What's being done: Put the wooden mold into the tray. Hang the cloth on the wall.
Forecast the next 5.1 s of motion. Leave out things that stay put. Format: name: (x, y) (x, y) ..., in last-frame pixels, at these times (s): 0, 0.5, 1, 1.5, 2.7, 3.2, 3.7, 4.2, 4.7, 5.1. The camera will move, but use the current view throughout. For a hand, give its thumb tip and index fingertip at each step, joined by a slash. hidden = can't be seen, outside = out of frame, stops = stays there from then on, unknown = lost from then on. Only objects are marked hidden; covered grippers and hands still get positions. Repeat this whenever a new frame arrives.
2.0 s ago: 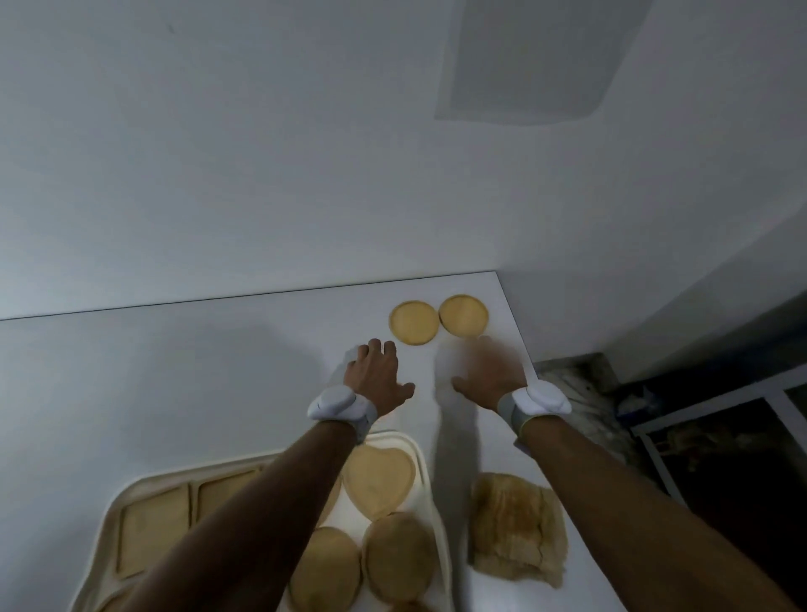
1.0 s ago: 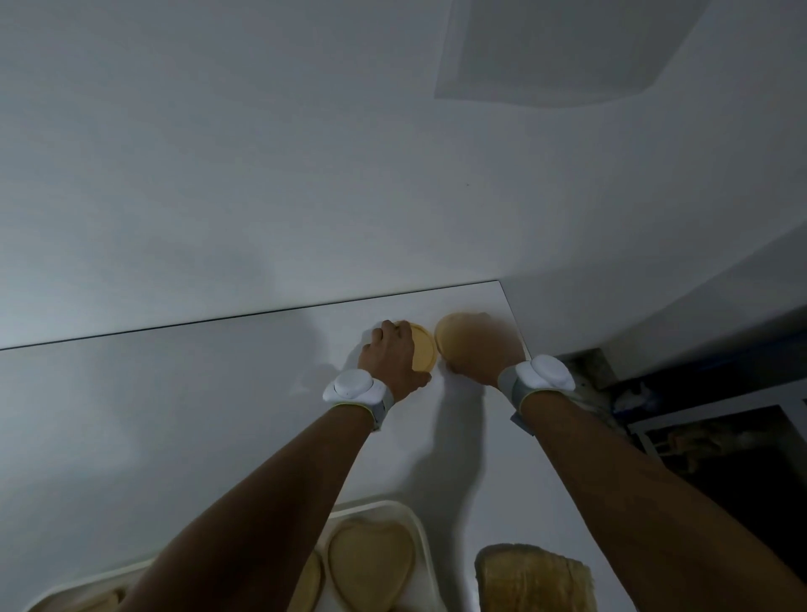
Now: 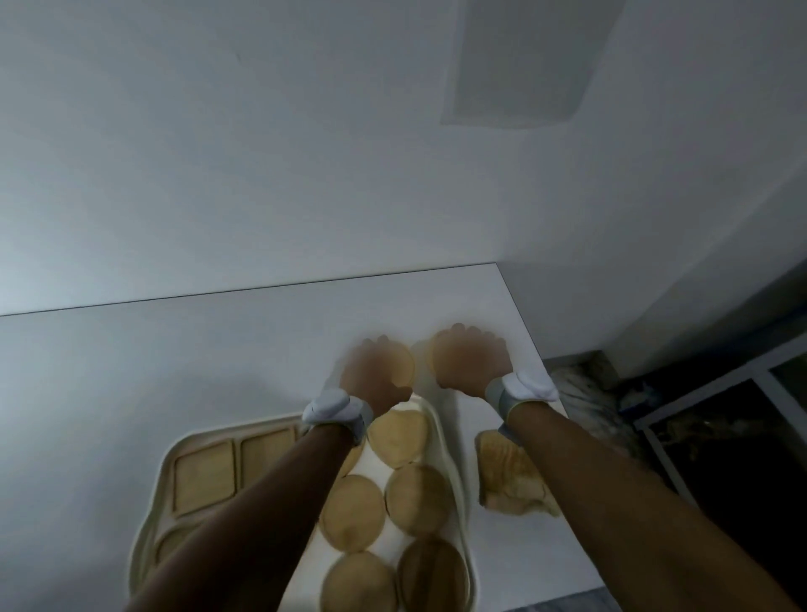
round wooden mold: (388, 367) (344, 470) (272, 582) outside outside outside outside outside hidden hidden
round wooden mold: (451, 360) (423, 449) (357, 549) outside outside outside outside outside hidden hidden
stained brown cloth: (511, 474) (511, 474) (511, 474) (511, 474) (511, 474) (511, 474) (511, 474) (511, 462) (538, 452) (525, 366)
left hand: (412, 390)/(384, 342) (371, 506)/(330, 435) outside/(250, 543) outside outside/(171, 602) (341, 553)/(335, 523) (480, 518)/(480, 499) (504, 489)/(495, 476) (543, 415)/(528, 414) (535, 286)/(534, 295)
right hand: (441, 375)/(458, 338) (409, 477)/(427, 432) (324, 604)/(352, 523) outside/(279, 604) outside/(281, 586) (434, 565)/(440, 541) (532, 524)/(516, 495) (539, 480)/(531, 480) (564, 404)/(572, 413) (623, 266)/(609, 275)

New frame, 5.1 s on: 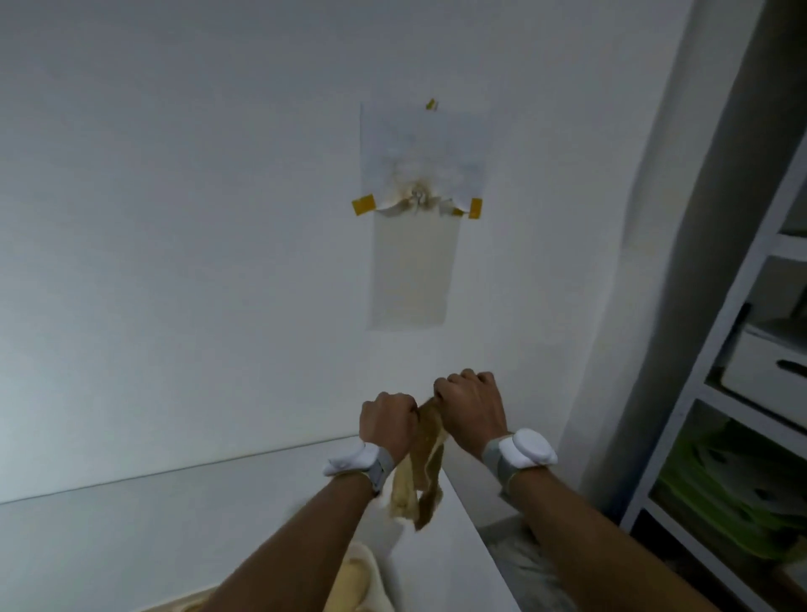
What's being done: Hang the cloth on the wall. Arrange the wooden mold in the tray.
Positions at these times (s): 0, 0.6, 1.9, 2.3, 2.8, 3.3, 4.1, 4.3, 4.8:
stained brown cloth: (419, 467) (413, 348) (409, 259) (412, 264) stops
left hand: (408, 408)/(412, 416) (418, 278)/(414, 286) (411, 192)/(406, 196) (412, 206)/(405, 212) (385, 248)/(376, 248) (331, 330)/(320, 325) (214, 586)/(189, 580) outside outside
right hand: (446, 394)/(443, 400) (455, 274)/(453, 282) (433, 196)/(434, 200) (430, 212)/(428, 214) (436, 247)/(433, 240) (381, 327)/(384, 324) (325, 551)/(335, 535) (328, 600)/(343, 583) outside/(358, 585)

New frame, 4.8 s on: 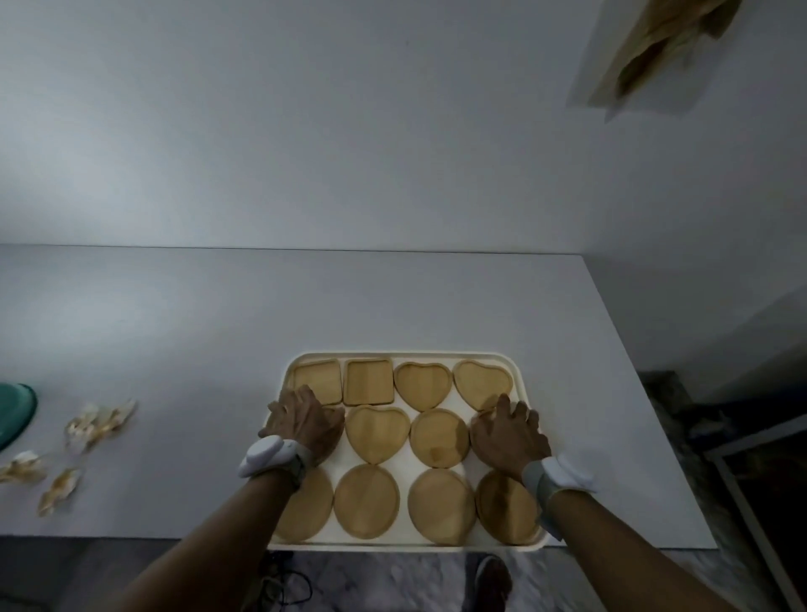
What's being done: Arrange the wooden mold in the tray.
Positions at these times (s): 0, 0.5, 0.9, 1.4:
round wooden mold: (300, 503) (305, 500) (353, 468) (423, 418)
round wooden mold: (367, 501) (370, 498) (414, 466) (477, 418)
cream tray of wooden molds: (407, 445) (410, 443) (449, 414) (507, 373)
left hand: (342, 406)/(308, 398) (342, 406)/(302, 397) (383, 384)/(343, 382) (440, 353)/(406, 350)
right hand: (479, 418)/(506, 393) (477, 414)/(510, 389) (514, 387)/(542, 367) (569, 350)/(594, 334)

